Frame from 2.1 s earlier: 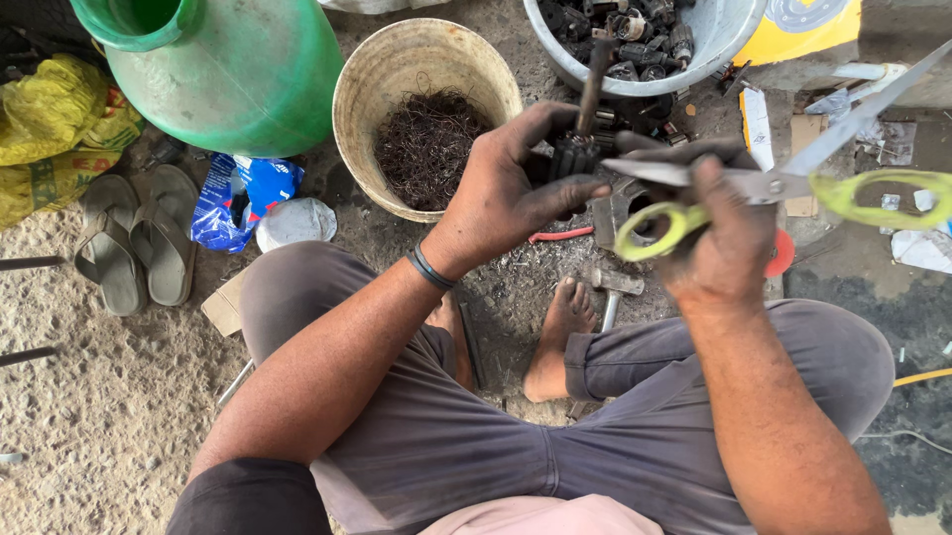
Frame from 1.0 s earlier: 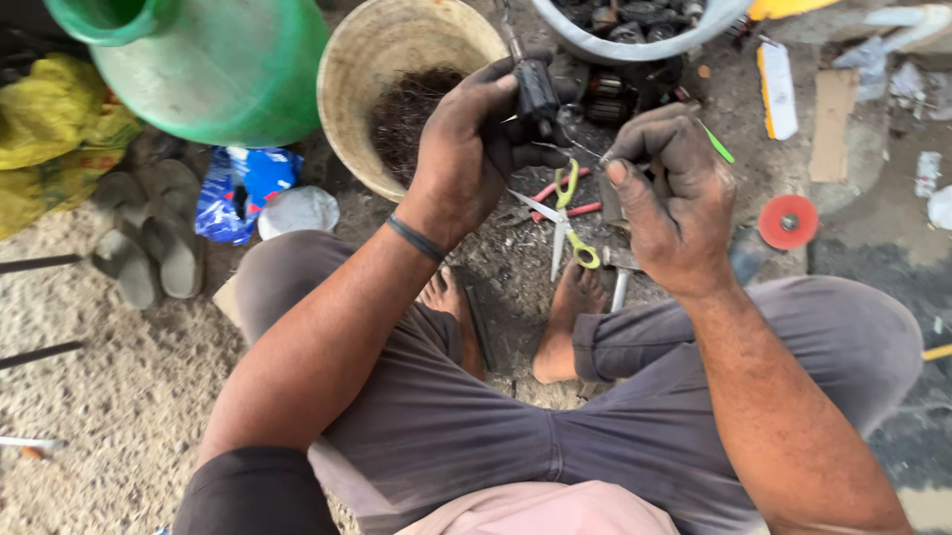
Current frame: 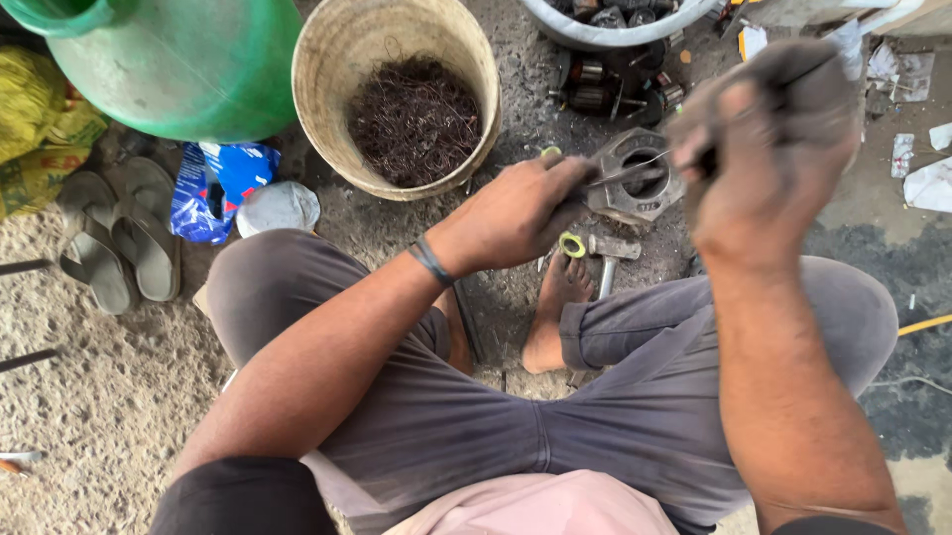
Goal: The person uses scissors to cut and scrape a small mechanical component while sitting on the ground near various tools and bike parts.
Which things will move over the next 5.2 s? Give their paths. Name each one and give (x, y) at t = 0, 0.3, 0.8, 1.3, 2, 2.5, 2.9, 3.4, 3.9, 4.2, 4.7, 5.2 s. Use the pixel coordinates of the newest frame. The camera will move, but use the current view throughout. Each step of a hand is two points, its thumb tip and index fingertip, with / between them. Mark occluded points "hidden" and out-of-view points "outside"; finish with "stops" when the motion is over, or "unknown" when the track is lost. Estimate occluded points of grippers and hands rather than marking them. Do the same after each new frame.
dark motor armature with metal shaft: (583, 184) (574, 113) (464, 29) (560, 85) (564, 76) (523, 75) (545, 123) (546, 113) (498, 75) (567, 141) (519, 69) (524, 85)
thin strand of copper wire: (649, 159) hidden hidden hidden hidden hidden hidden hidden hidden (694, 74) hidden hidden
left hand: (582, 205)/(593, 159) (572, 156)/(577, 81) (435, 1)/outside (559, 99)/(567, 37) (567, 116)/(574, 30) (537, 80)/(539, 54) (565, 142)/(561, 115) (569, 153)/(551, 101) (484, 46)/(508, 27) (583, 168)/(575, 125) (558, 84)/(528, 54) (526, 86)/(533, 56)
right hand: (734, 88)/(735, 95) (692, 155)/(701, 141) (646, 131)/(657, 130) (587, 118)/(596, 98) (605, 138)/(598, 129) (596, 146)/(587, 147) (790, 60)/(781, 69) (676, 85)/(681, 82) (600, 124)/(610, 125) (755, 44)/(744, 49) (598, 143)/(602, 125) (765, 52)/(757, 74)

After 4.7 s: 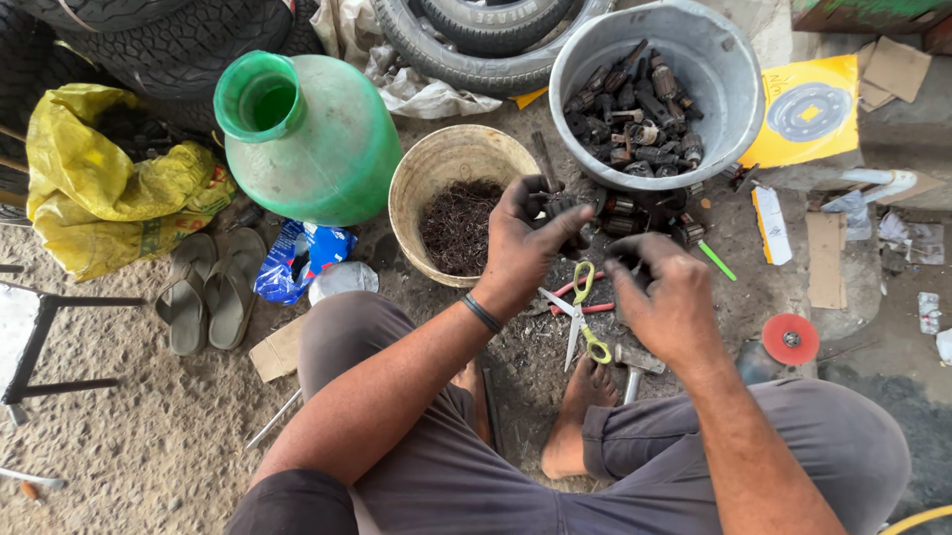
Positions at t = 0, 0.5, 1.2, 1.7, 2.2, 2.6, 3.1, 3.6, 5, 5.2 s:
dark motor armature with metal shaft: (559, 205) (562, 216) (526, 168) (564, 191) (553, 205) (550, 205) (545, 199) (560, 212) (573, 220) (572, 219)
scissors with yellow-green handles: (577, 314) (577, 314) (577, 314) (577, 314) (558, 320) (555, 330) (720, 219) (673, 247) (689, 237) (691, 239)
left hand: (587, 218)/(566, 196) (564, 217)/(570, 198) (535, 192)/(537, 127) (568, 226)/(584, 150) (577, 242)/(572, 183) (577, 244)/(578, 185) (569, 223)/(568, 182) (583, 240)/(591, 197) (592, 243)/(600, 196) (593, 242)/(598, 192)
right hand: (616, 264)/(619, 251) (740, 214)/(737, 229) (497, 272)/(495, 243) (569, 238)/(569, 222) (554, 334)/(573, 316) (553, 328)/(561, 322) (684, 221)/(703, 223) (651, 238)/(646, 227) (658, 226)/(637, 225) (659, 227)/(640, 225)

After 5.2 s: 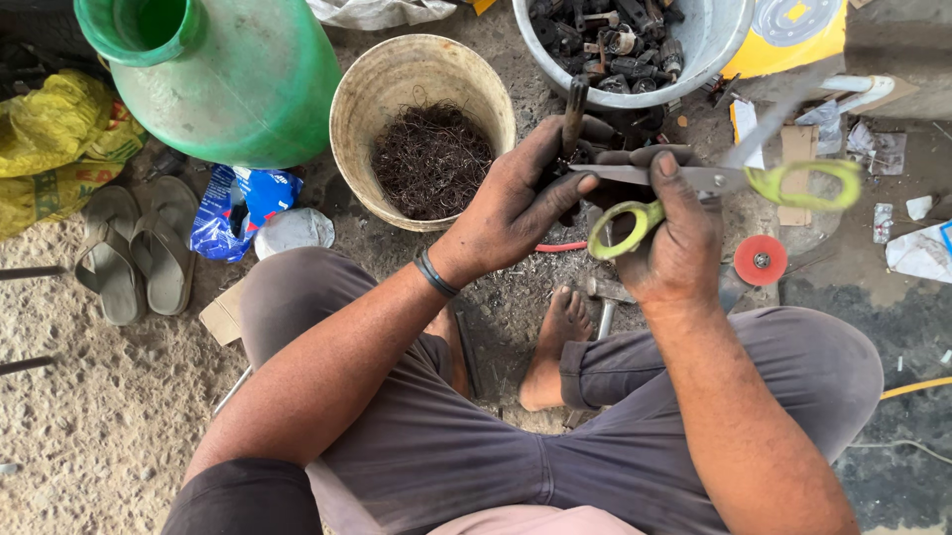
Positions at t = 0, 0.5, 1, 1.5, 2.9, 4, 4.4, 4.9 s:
dark motor armature with metal shaft: (567, 156) (551, 151) (552, 153) (563, 154) (530, 137) (551, 168) (457, 66) (523, 122)
scissors with yellow-green handles: (720, 180) (721, 196) (718, 190) (715, 171) (551, 228) stops
left hand: (592, 184)/(598, 121) (582, 172)/(579, 114) (585, 183)/(582, 120) (569, 172)/(585, 114) (514, 103)/(547, 116) (580, 203)/(549, 163) (432, 15)/(465, 25) (544, 125)/(549, 100)
right hand: (668, 161)/(645, 160) (662, 169)/(645, 156) (664, 166)/(638, 159) (672, 151)/(637, 156) (593, 191)/(593, 191) (688, 164)/(682, 172) (638, 154)/(643, 161) (601, 168)/(625, 118)

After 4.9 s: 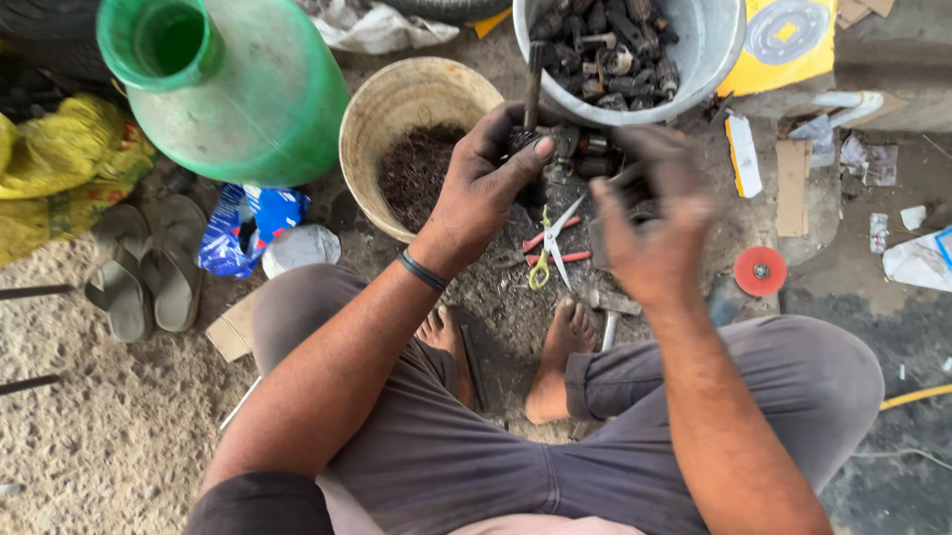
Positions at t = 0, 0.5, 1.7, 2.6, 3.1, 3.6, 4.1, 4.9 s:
dark motor armature with metal shaft: (528, 141) (549, 145) hidden (611, 122) (538, 122) (552, 159) (548, 153) (545, 144)
left hand: (549, 144)/(553, 120) (569, 161)/(572, 121) (646, 120)/(639, 90) (628, 166)/(623, 124) (522, 110)/(541, 85) (582, 191)/(550, 150) (553, 138)/(565, 112) (557, 175)/(560, 86)
right hand: (604, 184)/(626, 137) (592, 178)/(587, 171) (623, 134)/(621, 129) (643, 156)/(641, 145) (705, 142)/(706, 137) (795, 148)/(779, 143) (641, 183)/(641, 169) (567, 167)/(559, 177)

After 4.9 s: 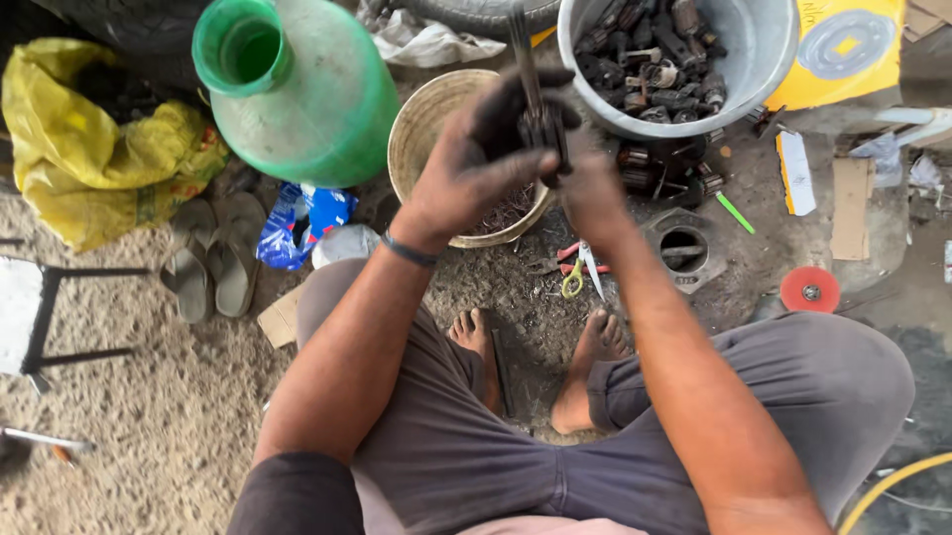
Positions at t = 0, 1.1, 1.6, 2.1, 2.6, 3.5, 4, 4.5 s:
dark motor armature with metal shaft: (543, 131) (565, 160) (537, 138) (475, 106) (456, 123) (462, 125) (476, 155) hidden
scissors with yellow-green handles: (583, 253) (570, 264) (607, 113) hidden hidden (559, 160) (596, 149) (727, 174)
left hand: (554, 161)/(558, 74) (597, 195)/(594, 125) (565, 159)/(558, 114) (502, 117)/(499, 83) (482, 124)/(476, 106) (487, 124)/(484, 111) (484, 181)/(492, 138) unknown
right hand: (578, 161)/(570, 171) (563, 270)/(589, 248) (660, 147)/(652, 159) (571, 244)/(582, 237) (539, 185)/(552, 171) (542, 200)/(556, 199) (616, 189)/(620, 194) (730, 173)/(741, 187)

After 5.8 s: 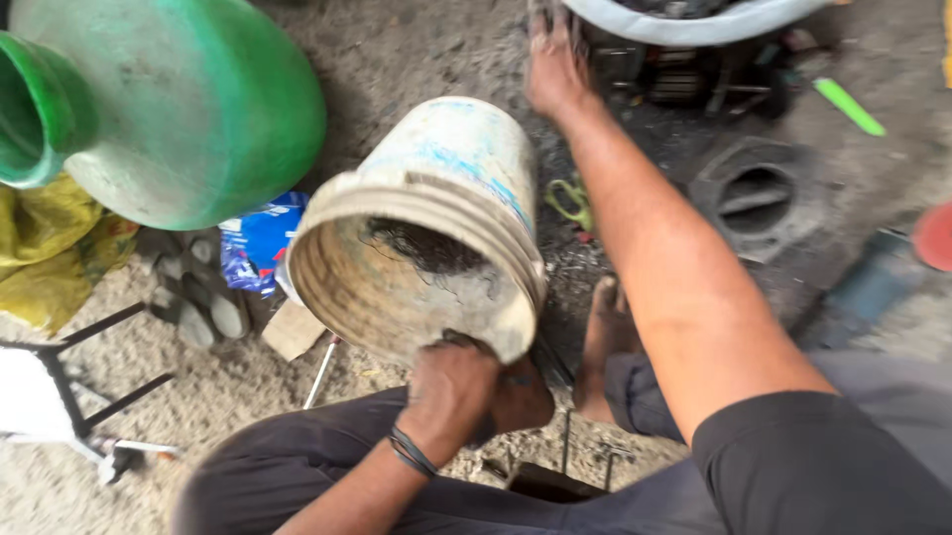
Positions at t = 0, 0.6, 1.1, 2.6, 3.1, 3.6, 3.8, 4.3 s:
dark motor armature with metal shaft: hidden hidden (433, 244) (509, 361) (526, 376) (516, 406) (517, 398) (517, 392)
scissors with yellow-green handles: (577, 213) (577, 213) (577, 213) outside outside outside outside outside
cream plastic bucket of copper wire scraps: (424, 245) (418, 200) (363, 308) stops
left hand: (476, 375)/(476, 374) (488, 323)/(485, 325) (448, 267)/(431, 260) (578, 415)/(527, 294) (568, 435)/(562, 313) (594, 471)/(569, 384) (596, 457)/(570, 369) (590, 441)/(555, 356)
right hand: (536, 64)/(537, 8) (515, 29)/(510, 24) unknown

